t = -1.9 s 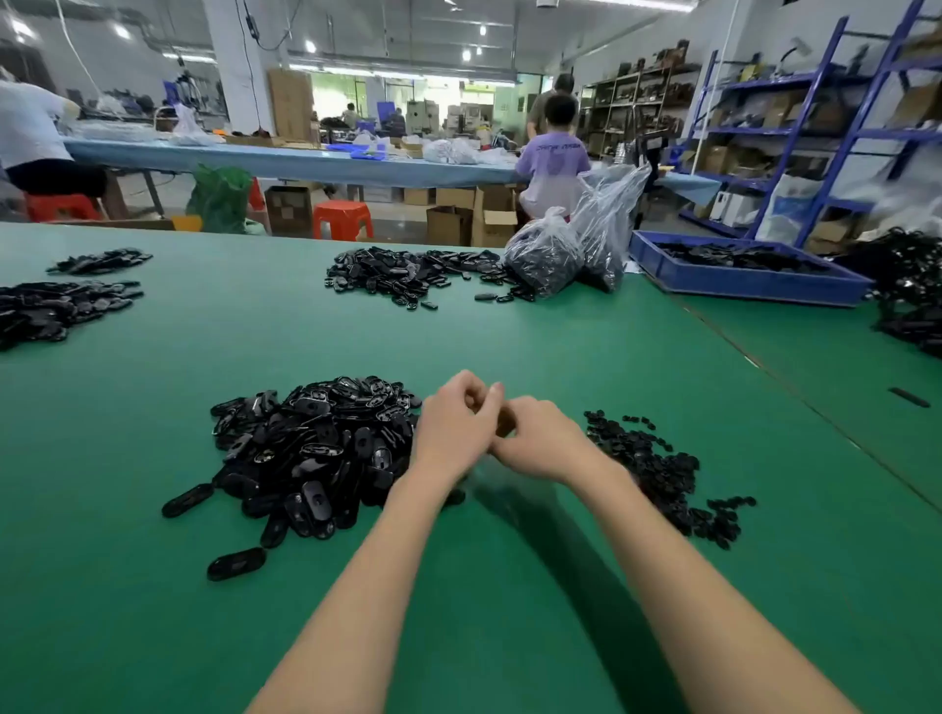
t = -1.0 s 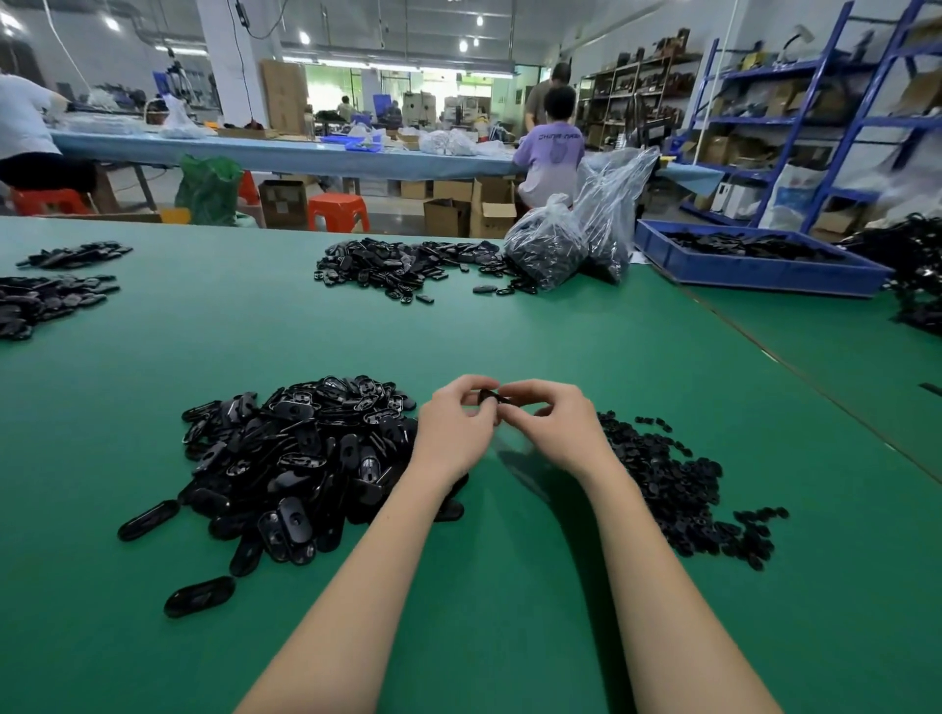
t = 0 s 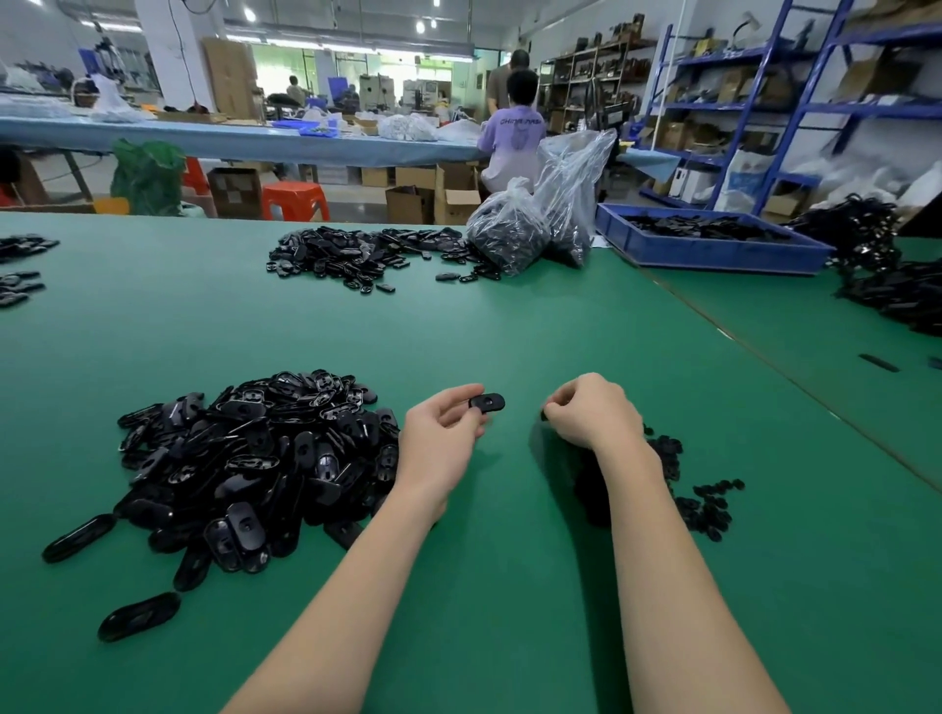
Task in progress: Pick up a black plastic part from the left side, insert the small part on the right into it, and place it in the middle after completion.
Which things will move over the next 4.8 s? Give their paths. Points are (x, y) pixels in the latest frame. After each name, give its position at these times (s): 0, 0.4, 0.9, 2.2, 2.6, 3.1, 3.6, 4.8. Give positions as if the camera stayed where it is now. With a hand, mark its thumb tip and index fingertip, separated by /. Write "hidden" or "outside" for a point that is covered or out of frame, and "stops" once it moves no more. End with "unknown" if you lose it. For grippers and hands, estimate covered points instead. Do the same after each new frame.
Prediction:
black oval plastic shell: (486, 402) (482, 401) (477, 396) (468, 395) (461, 393) (466, 389) (469, 361) (461, 361)
small black plastic insert: (543, 415) (492, 395) (483, 394) hidden hidden hidden hidden hidden
left hand: (474, 413)/(482, 392) (473, 414)/(476, 392) (478, 411)/(471, 393) (468, 400)/(460, 392) (465, 403)/(457, 394) (468, 395)/(465, 384) (470, 353)/(458, 354) (484, 395)/(494, 389)
right hand: (555, 410)/(545, 413) (500, 393)/(492, 394) (488, 391)/(486, 393) (477, 395)/(482, 395) (471, 397)/(481, 397) (478, 384)/(485, 382) (487, 387)/(485, 393) (516, 381)/(517, 386)

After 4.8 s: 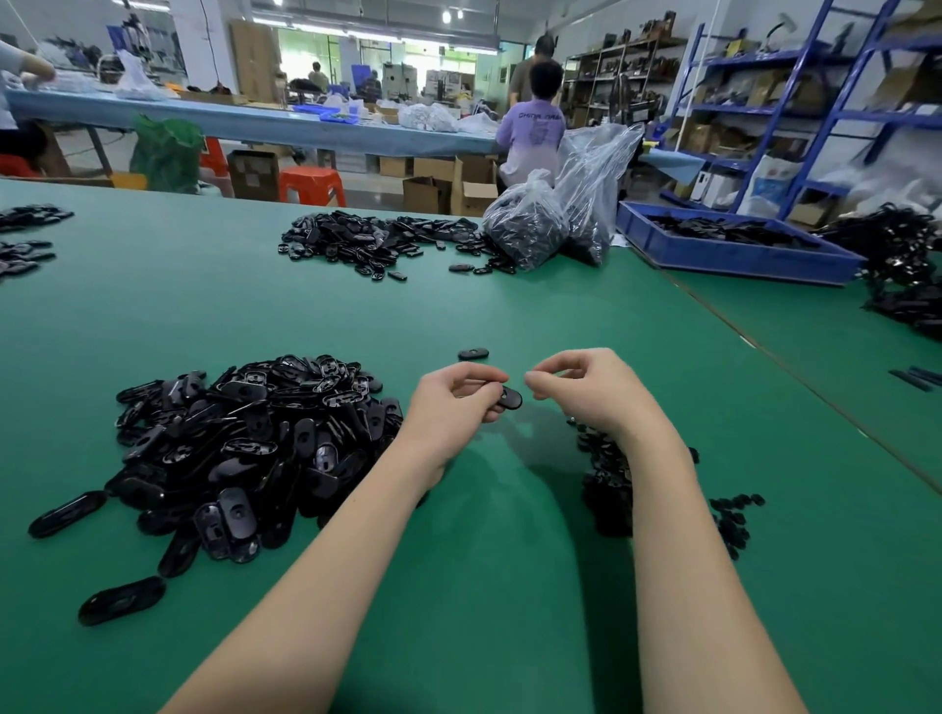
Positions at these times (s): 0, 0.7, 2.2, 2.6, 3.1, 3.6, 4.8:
black oval plastic shell: (505, 396) (502, 402) (480, 388) (478, 390) (476, 391) (469, 389) (470, 345)
left hand: (494, 391)/(505, 385) (491, 394)/(502, 387) (470, 401)/(478, 380) (466, 402)/(478, 381) (469, 402)/(474, 388) (469, 402)/(469, 389) (468, 350)/(461, 344)
right hand: (528, 378)/(528, 383) (588, 421)/(568, 411) (490, 385)/(490, 386) (481, 390)/(491, 382) (484, 395)/(492, 397) (479, 394)/(488, 396) (491, 396)/(493, 400)

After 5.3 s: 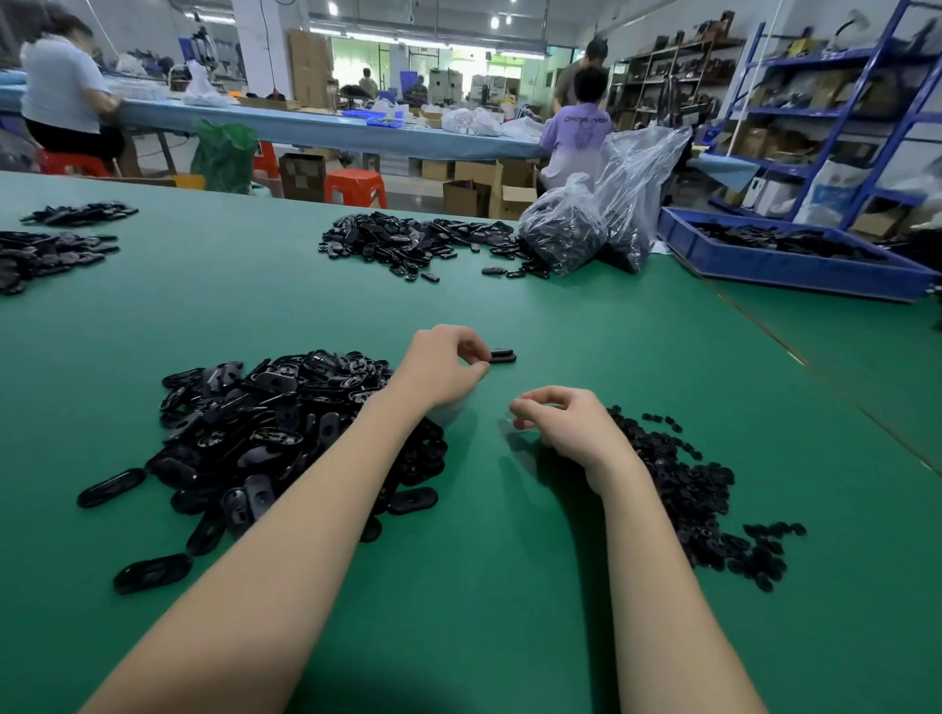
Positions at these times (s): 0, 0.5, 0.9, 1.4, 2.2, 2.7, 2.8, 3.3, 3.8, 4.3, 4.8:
black oval plastic shell: hidden hidden hidden (482, 400) (529, 401) (528, 397) (525, 392) (506, 374) (511, 371) (508, 367) (503, 387)
small black plastic insert: hidden hidden hidden hidden hidden (602, 435) (589, 405) (523, 373) (521, 370) hidden hidden
left hand: (482, 361)/(487, 360) (432, 421)/(446, 419) (447, 421)/(451, 426) (473, 405)/(480, 399) (521, 407)/(526, 398) (517, 405)/(520, 397) (515, 402)/(514, 395) (515, 392)/(515, 356) (506, 381)/(517, 349) (507, 378)/(516, 351) (503, 399)/(499, 379)
right hand: (514, 400)/(514, 409) (496, 410)/(502, 418) (503, 408)/(508, 414) (485, 405)/(487, 395) (607, 435)/(607, 432) (600, 433)/(602, 435) (591, 402)/(591, 404) (531, 375)/(528, 371) (530, 372)/(529, 368) (518, 368)/(526, 366) (508, 382)/(518, 386)

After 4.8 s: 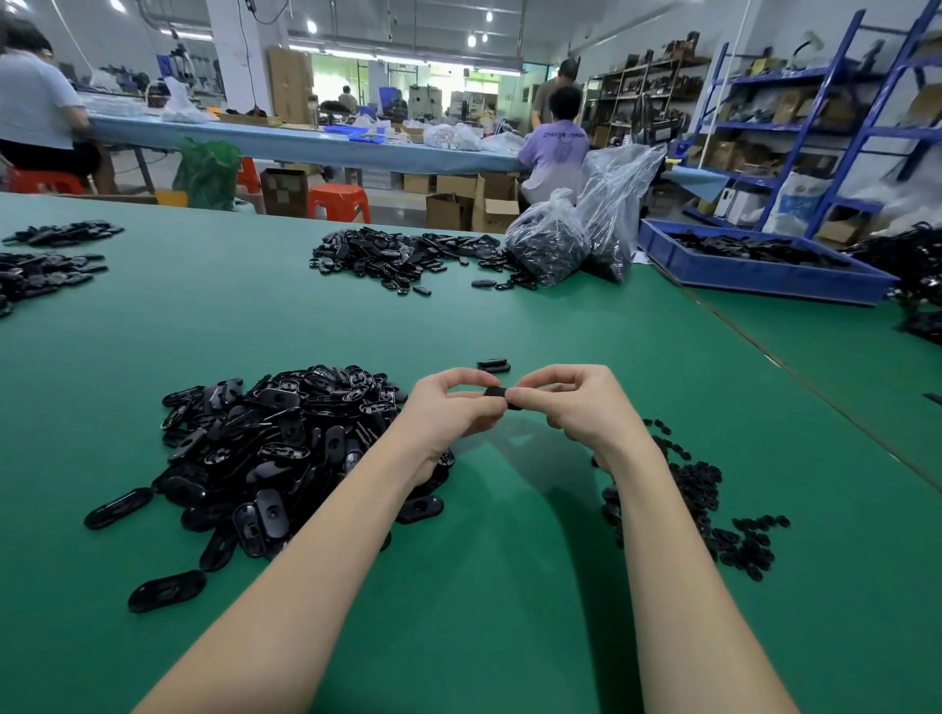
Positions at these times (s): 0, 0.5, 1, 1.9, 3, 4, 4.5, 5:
black oval plastic shell: (502, 396) (495, 396) (495, 397) (497, 376) stops
black oval plastic shell: hidden hidden hidden hidden (529, 417) (521, 409) (512, 402) (508, 398)
left hand: (502, 407)/(498, 389) (497, 407)/(494, 394) (500, 405)/(500, 392) (476, 354)/(473, 362) (519, 418)/(525, 407) (514, 416)/(521, 398) (502, 408)/(514, 391) (497, 404)/(507, 389)
right hand: (507, 392)/(516, 395) (505, 397)/(512, 404) (507, 400)/(515, 403) (460, 455)/(457, 436) (562, 413)/(562, 423) (527, 404)/(533, 405) (528, 397)/(528, 399) (509, 394)/(520, 393)

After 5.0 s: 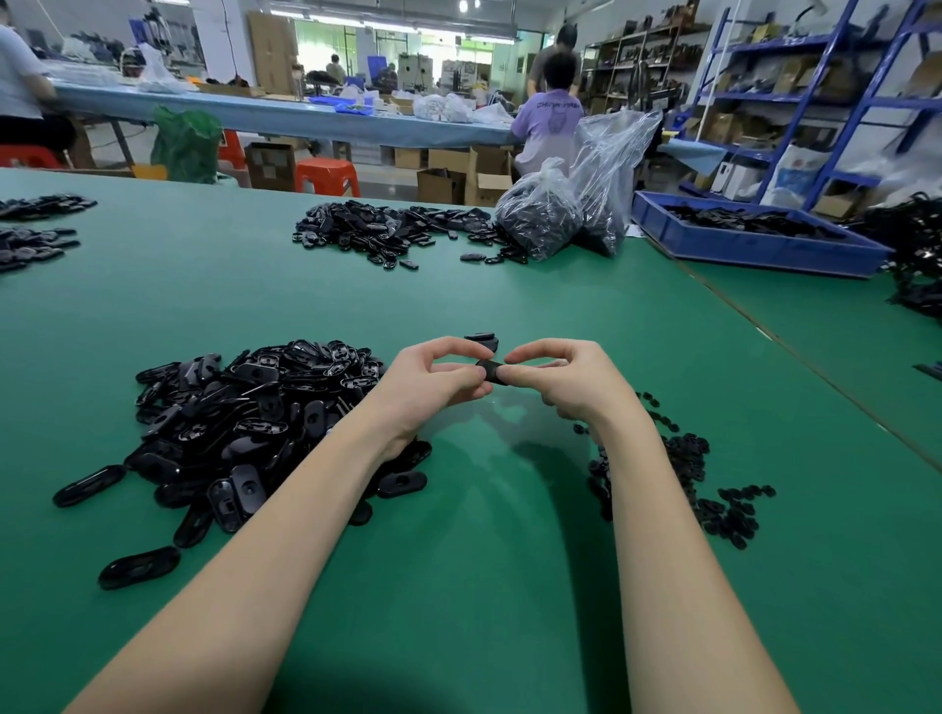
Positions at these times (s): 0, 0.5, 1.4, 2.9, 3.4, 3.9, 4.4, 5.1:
black oval plastic shell: (493, 371) (484, 377) (486, 352) (481, 346) stops
black oval plastic shell: hidden hidden hidden (514, 390) (502, 384) (496, 370) (494, 368) (489, 362)
small black plastic insert: hidden hidden hidden hidden hidden (527, 371) (500, 368) hidden
left hand: (481, 377)/(491, 361) (484, 383)/(483, 371) (485, 359)/(484, 346) (502, 388)/(510, 379) (489, 392)/(498, 376) (485, 390)/(489, 367) (492, 383)/(497, 356) (480, 375)/(495, 357)
right hand: (493, 366)/(505, 365) (492, 378)/(498, 379) (515, 352)/(521, 350) (534, 372)/(534, 391) (573, 432)/(572, 423) (526, 373)/(530, 373) (504, 368)/(510, 369) (492, 357)/(505, 366)

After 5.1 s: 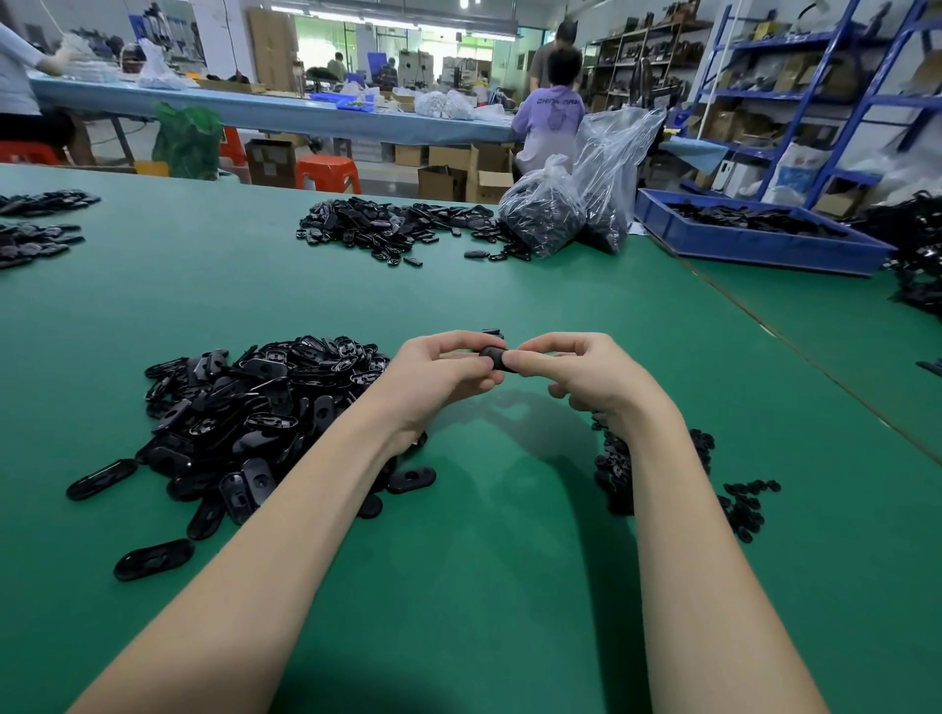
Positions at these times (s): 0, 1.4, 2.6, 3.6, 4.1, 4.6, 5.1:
black oval plastic shell: (497, 358) (482, 355) (487, 336) stops
black oval plastic shell: hidden hidden (413, 408) (506, 382) (503, 378) (500, 376) (493, 375)
left hand: (488, 371)/(503, 353) (483, 364)/(484, 351) (443, 309)/(448, 318) (506, 383)/(513, 365) (498, 402)/(505, 364) (492, 393)/(492, 370) (481, 380)/(487, 370)
right hand: (500, 353)/(513, 361) (492, 357)/(500, 361) (418, 407)/(426, 408) (558, 376)/(538, 377) (597, 430)/(589, 417) (596, 426)/(592, 421) (536, 351)/(536, 353)

